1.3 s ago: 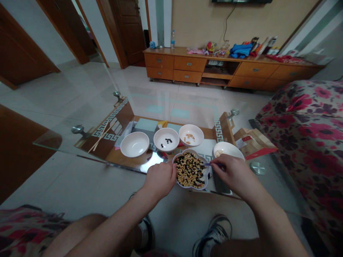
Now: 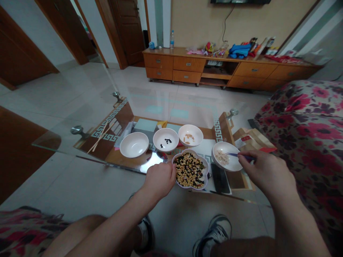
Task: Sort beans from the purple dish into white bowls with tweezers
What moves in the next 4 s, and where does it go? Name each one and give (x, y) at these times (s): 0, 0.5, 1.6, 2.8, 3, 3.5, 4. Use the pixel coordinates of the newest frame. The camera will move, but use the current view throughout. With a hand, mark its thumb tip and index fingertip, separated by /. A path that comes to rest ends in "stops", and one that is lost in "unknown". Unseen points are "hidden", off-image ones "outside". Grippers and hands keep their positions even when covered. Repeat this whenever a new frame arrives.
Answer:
purple tweezers: (238, 156) (226, 153) (213, 171) stops
right hand: (240, 156)/(240, 156) (227, 153)/(225, 153) (213, 170)/(211, 174) (212, 173)/(207, 173) (211, 173)/(205, 175) (210, 170)/(204, 170) (210, 172)/(205, 175)

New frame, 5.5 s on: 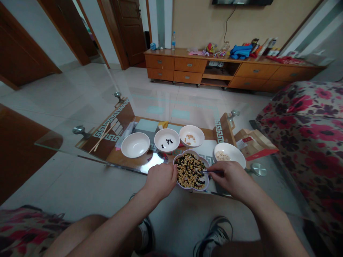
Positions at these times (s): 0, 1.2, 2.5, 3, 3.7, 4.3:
purple tweezers: (213, 171) (226, 156) (212, 169) (210, 168) (208, 170) (218, 159)
right hand: (211, 172)/(205, 174) (226, 157)/(222, 156) (210, 168)/(206, 169) (208, 169)/(204, 170) (208, 169)/(203, 171) (219, 159)/(215, 158)

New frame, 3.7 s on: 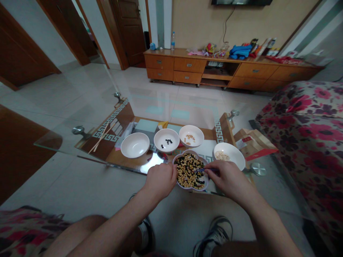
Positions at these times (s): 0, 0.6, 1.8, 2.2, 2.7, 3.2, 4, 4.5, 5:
purple tweezers: (207, 170) (217, 159) (236, 156) (217, 162) (212, 167) (210, 168) (211, 167) (230, 153) (243, 160)
right hand: (207, 169)/(203, 171) (219, 159)/(214, 158) (236, 156)/(236, 156) (218, 162)/(214, 163) (212, 167)/(207, 168) (210, 168)/(205, 169) (210, 165)/(205, 167) (231, 155)/(227, 154) (245, 160)/(245, 161)

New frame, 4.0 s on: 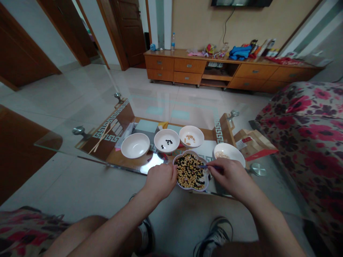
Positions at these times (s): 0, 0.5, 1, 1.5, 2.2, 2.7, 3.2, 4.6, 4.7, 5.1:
purple tweezers: (211, 167) (230, 154) (243, 160) (242, 159) (215, 168) (213, 170) (213, 170) (212, 170) (211, 169) (228, 158)
right hand: (211, 166)/(205, 167) (231, 155)/(227, 154) (245, 160)/(245, 161) (241, 159)/(242, 159) (215, 168)/(211, 169) (211, 167)/(211, 174) (211, 168)/(210, 173) (210, 169)/(209, 171) (210, 169)/(209, 170) (226, 158)/(227, 159)

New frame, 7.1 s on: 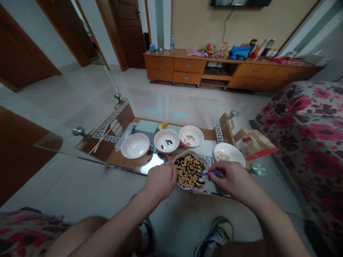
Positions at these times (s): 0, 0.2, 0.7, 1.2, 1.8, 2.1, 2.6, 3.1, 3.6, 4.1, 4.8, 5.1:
purple tweezers: (213, 173) (213, 175) (213, 175) (212, 175) (215, 166) (233, 157) (240, 157) (217, 162) (207, 168) (204, 168) (205, 165) (205, 155)
right hand: (210, 172)/(208, 174) (212, 174)/(210, 176) (212, 175)/(210, 176) (211, 174)/(209, 178) (213, 165)/(210, 167) (231, 156)/(232, 157) (238, 156)/(240, 158) (214, 161)/(211, 162) (206, 167)/(203, 169) (204, 167)/(202, 170) (204, 164)/(201, 167) (205, 153)/(202, 155)

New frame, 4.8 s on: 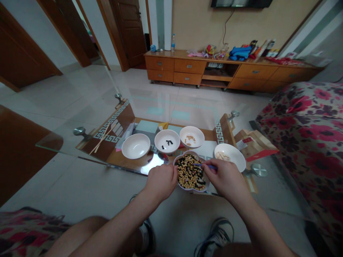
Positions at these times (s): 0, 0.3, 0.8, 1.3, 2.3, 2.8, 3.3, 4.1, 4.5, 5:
purple tweezers: (206, 166) (206, 155) (210, 145) (214, 154) (202, 169) (201, 169) (200, 169) (212, 162) stops
right hand: (205, 164)/(202, 167) (206, 154)/(203, 155) (209, 144)/(207, 144) (212, 154)/(209, 154) (203, 169)/(199, 170) (202, 169)/(199, 170) (202, 169)/(198, 171) (210, 161)/(209, 164) stops

